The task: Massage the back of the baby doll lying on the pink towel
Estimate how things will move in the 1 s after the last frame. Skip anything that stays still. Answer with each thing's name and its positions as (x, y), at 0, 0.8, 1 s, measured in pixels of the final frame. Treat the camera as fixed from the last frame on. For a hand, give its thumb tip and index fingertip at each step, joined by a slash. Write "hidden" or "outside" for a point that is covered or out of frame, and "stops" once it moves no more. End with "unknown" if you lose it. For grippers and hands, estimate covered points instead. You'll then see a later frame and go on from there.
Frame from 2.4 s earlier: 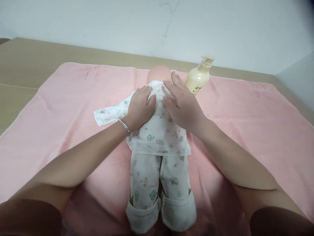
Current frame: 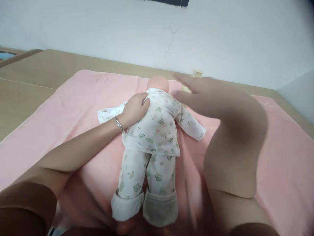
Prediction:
left hand: (147, 100)/(151, 102) (181, 54)/(188, 62) (174, 60)/(186, 67)

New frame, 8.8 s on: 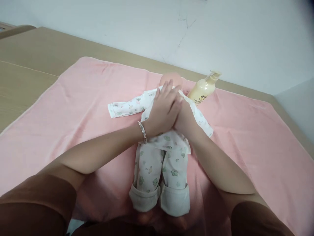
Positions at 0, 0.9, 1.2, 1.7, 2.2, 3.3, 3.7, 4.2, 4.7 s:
left hand: (180, 99)/(183, 88) (162, 94)/(165, 99) (158, 98)/(164, 93) (160, 99)/(164, 92) (158, 99)/(163, 94) (160, 100)/(167, 95) (162, 94)/(165, 92) (165, 99)/(164, 102) (165, 99)/(165, 101)
right hand: (165, 103)/(160, 91) (162, 105)/(158, 92) (171, 99)/(170, 89) (167, 99)/(172, 90) (164, 104)/(172, 93) unknown

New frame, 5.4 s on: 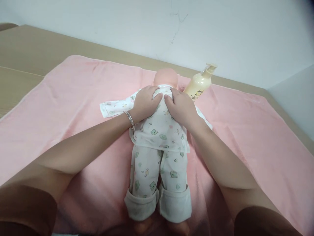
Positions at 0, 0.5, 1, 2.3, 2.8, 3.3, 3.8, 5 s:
left hand: (160, 94)/(161, 89) (160, 94)/(160, 89) (160, 94)/(161, 90) (160, 99)/(163, 104) (159, 94)/(157, 100) (159, 94)/(158, 99) (161, 94)/(160, 96) (162, 97)/(161, 97)
right hand: (167, 95)/(167, 97) (167, 95)/(167, 95) (167, 96)/(167, 99) (167, 94)/(171, 99) (164, 96)/(171, 90) (165, 97)/(166, 96) (166, 99)/(166, 90) (167, 95)/(166, 88)

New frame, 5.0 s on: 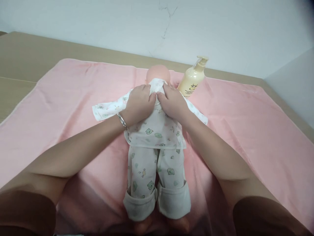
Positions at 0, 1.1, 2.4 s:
left hand: (154, 94)/(154, 94) (154, 90)/(150, 96) (147, 88)/(151, 94)
right hand: (160, 92)/(159, 86) (160, 95)/(160, 96) (156, 96)/(152, 87)

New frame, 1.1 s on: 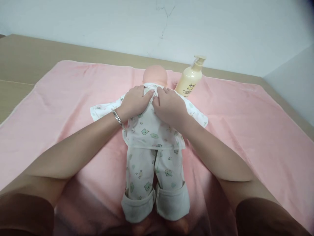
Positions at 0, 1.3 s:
left hand: (152, 90)/(148, 97) (145, 88)/(149, 95)
right hand: (157, 95)/(157, 96) (153, 97)/(150, 87)

